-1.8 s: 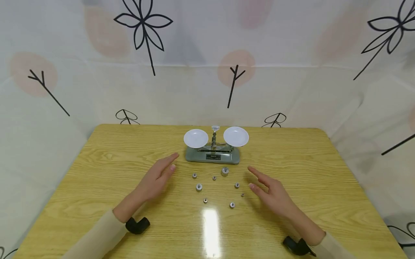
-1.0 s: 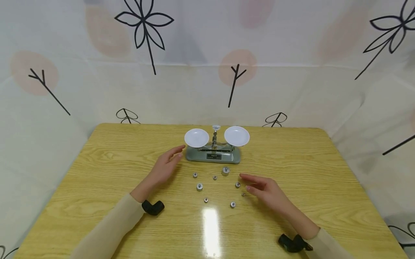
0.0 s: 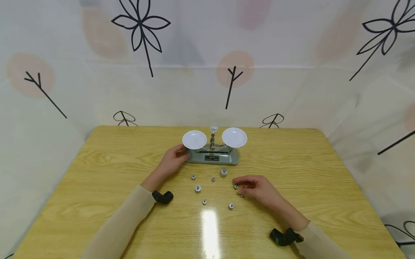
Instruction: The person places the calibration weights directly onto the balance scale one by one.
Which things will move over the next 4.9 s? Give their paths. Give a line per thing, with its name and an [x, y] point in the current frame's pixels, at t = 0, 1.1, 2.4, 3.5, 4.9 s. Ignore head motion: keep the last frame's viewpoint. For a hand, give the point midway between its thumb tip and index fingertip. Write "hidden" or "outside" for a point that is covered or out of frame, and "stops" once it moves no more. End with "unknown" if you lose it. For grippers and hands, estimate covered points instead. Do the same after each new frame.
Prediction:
small silver calibration weight: [235, 186] [235, 187] [238, 183] [247, 161] [244, 134]
right hand: [242, 187] [242, 189] [245, 183] [253, 162] [250, 134]

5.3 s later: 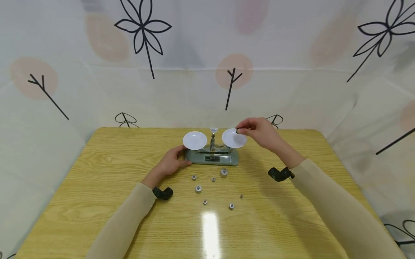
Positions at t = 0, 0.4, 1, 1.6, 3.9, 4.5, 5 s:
small silver calibration weight: [237, 131] [232, 129] [229, 137] [227, 141] stops
right hand: [244, 131] [238, 128] [234, 136] [232, 140] [255, 158] [250, 176] [246, 192]

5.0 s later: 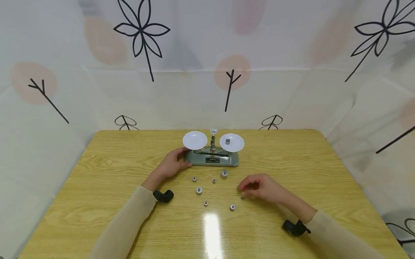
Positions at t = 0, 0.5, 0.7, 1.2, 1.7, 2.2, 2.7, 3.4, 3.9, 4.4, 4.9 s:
tiny silver calibration weight: [242, 197] [242, 197] [242, 197] [241, 198] [241, 196] [242, 192] [247, 180] [247, 165] [246, 155] [241, 144] [237, 139]
right hand: [247, 193] [248, 198] [248, 199] [246, 200] [246, 196] [249, 191] [254, 180] [254, 166] [252, 156] [249, 146] [245, 139]

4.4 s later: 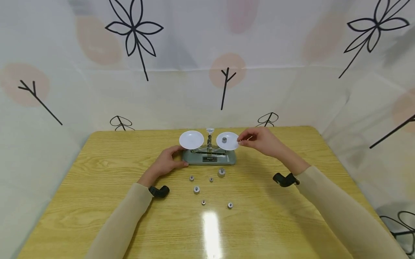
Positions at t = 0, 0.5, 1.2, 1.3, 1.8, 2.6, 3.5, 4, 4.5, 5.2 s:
tiny silver calibration weight: [238, 142] [234, 137] [228, 139] stops
right hand: [245, 143] [241, 137] [234, 139] [234, 139] [234, 140] [245, 136] [252, 152] [248, 171] [240, 195] [235, 207]

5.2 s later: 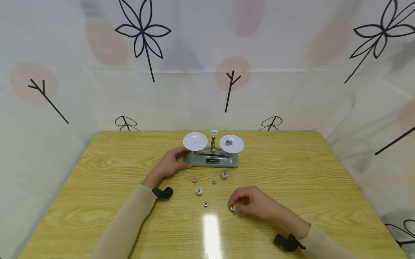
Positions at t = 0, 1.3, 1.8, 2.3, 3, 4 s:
medium silver calibration weight: [233, 209] [233, 209] [233, 209] [234, 207] [238, 198] [247, 179]
right hand: [238, 210] [239, 210] [240, 209] [241, 207] [246, 199] [254, 180]

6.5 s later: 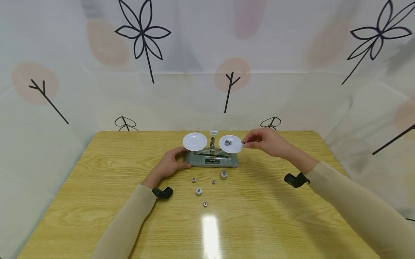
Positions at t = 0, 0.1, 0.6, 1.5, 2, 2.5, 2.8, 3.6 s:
medium silver calibration weight: [244, 145] [243, 145] [239, 142] [233, 143] stops
right hand: [251, 146] [250, 145] [245, 142] [239, 143] [239, 143] [241, 139] [243, 138] [253, 141]

